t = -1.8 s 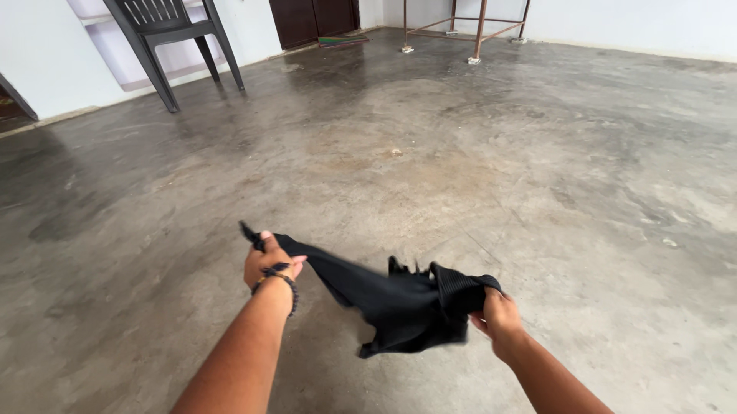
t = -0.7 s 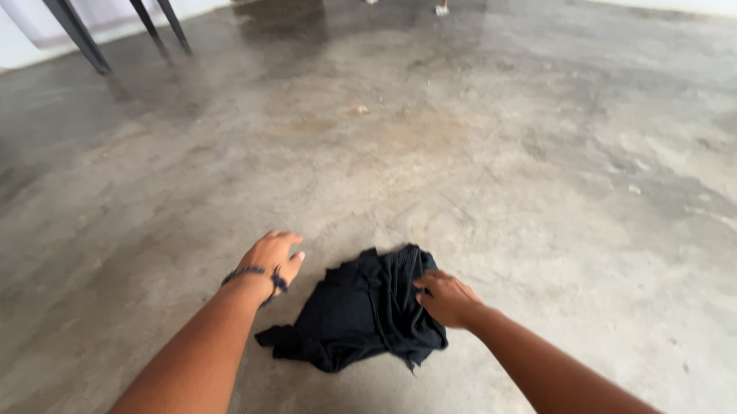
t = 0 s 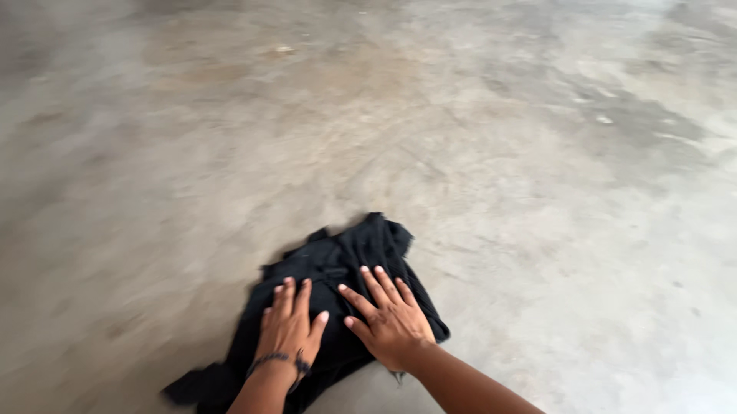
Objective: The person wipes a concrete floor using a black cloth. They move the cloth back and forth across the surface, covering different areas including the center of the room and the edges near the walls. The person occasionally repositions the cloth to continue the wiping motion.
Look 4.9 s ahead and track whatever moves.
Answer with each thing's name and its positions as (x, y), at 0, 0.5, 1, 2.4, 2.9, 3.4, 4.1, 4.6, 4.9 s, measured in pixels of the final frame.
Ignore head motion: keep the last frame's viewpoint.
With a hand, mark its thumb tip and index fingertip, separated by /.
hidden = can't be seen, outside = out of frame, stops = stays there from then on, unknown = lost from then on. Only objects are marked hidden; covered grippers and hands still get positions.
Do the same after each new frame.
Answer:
black cloth: (328, 299) (383, 261) (378, 226) (415, 154) (346, 247) (462, 132) (434, 106) (402, 195) (491, 128)
left hand: (321, 313)/(302, 281) (380, 262)/(367, 228) (376, 217)/(370, 189) (350, 155)/(335, 140) (300, 171)/(276, 155) (325, 173)/(302, 161) (344, 176)/(321, 165) (346, 157)/(324, 150) (351, 160)/(330, 153)
right hand: (346, 320)/(342, 285) (441, 241)/(450, 212) (403, 235)/(428, 204) (385, 163)/(402, 116) (331, 257)/(310, 244) (486, 123)/(460, 116) (402, 138)/(407, 102) (400, 221)/(380, 203) (477, 144)/(480, 113)

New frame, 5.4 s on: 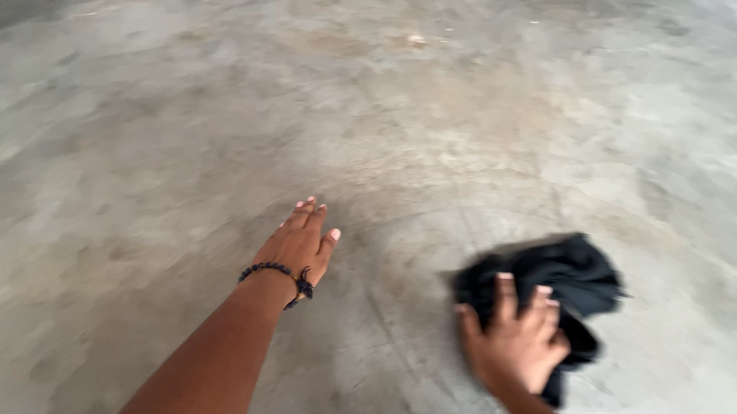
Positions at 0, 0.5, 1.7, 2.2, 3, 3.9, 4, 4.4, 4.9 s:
black cloth: (539, 301) (344, 299) outside outside outside outside outside outside outside
left hand: (333, 231)/(319, 207) (129, 386)/(110, 344) outside outside outside outside outside outside outside/(319, 389)
right hand: (463, 310)/(507, 274) (281, 355)/(296, 295) outside outside outside outside outside outside outside

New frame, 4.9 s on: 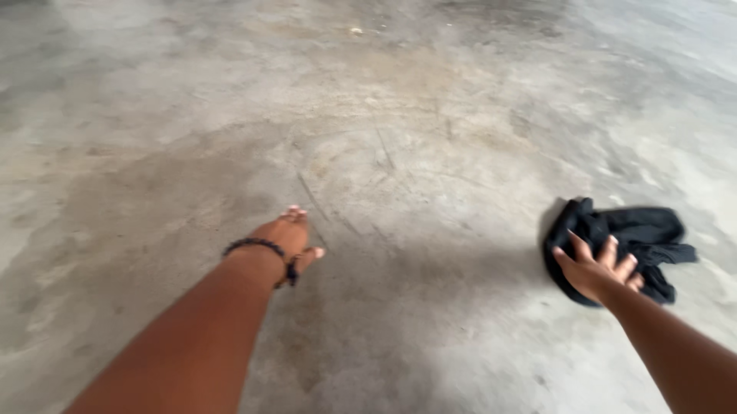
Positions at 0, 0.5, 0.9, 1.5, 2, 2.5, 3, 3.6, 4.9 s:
black cloth: (616, 247) (428, 226) (549, 230) (688, 283) (614, 233) (584, 206) outside (617, 272) (574, 320)
left hand: (323, 250)/(304, 210) (317, 254)/(300, 218) (375, 242)/(361, 208) (386, 223)/(379, 194) (381, 226)/(374, 196) (408, 241)/(400, 211) (437, 248)/(427, 219) (408, 302)/(393, 269) (437, 350)/(416, 290)
right hand: (555, 251)/(575, 236) (422, 263)/(408, 243) (540, 260)/(535, 238) (644, 303)/(668, 291) (565, 246)/(568, 226) (579, 235)/(577, 217) (713, 300)/(729, 283) (540, 290)/(553, 270) (550, 350)/(590, 306)

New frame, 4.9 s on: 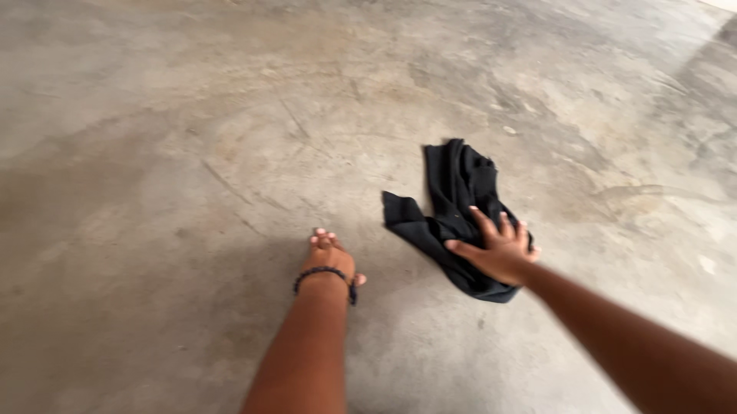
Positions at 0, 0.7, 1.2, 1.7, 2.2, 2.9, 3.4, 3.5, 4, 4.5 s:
black cloth: (463, 221) (591, 279) (647, 298) (426, 264) (439, 300) outside (571, 334) (520, 321) outside outside
left hand: (362, 280)/(333, 233) (339, 256)/(309, 214) (359, 272)/(336, 219) (335, 295)/(315, 237) (350, 307)/(334, 250) (302, 324)/(289, 268) (264, 347)/(242, 301) (230, 366)/(207, 320) outside outside
right hand: (449, 249)/(473, 208) (598, 309)/(630, 300) (588, 294)/(633, 287) (379, 310)/(416, 269) (389, 353)/(424, 305) outside (516, 329)/(558, 316) (465, 321)/(505, 300) outside outside

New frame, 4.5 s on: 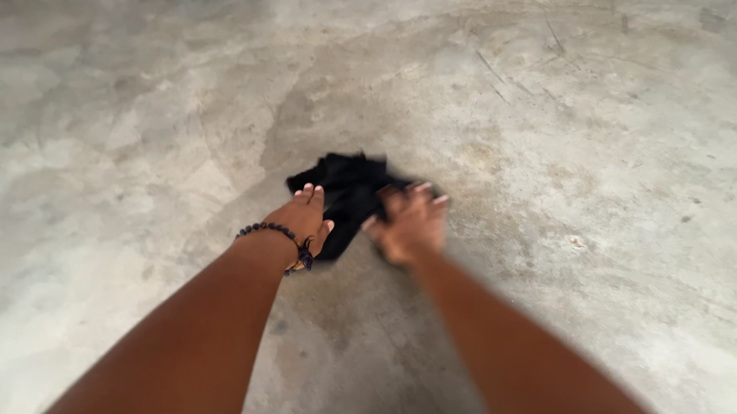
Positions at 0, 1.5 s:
black cloth: (357, 201) (252, 300)
left hand: (326, 224)/(315, 190) (253, 165)/(244, 131)
right hand: (363, 221)/(390, 188) (261, 347)/(252, 306)

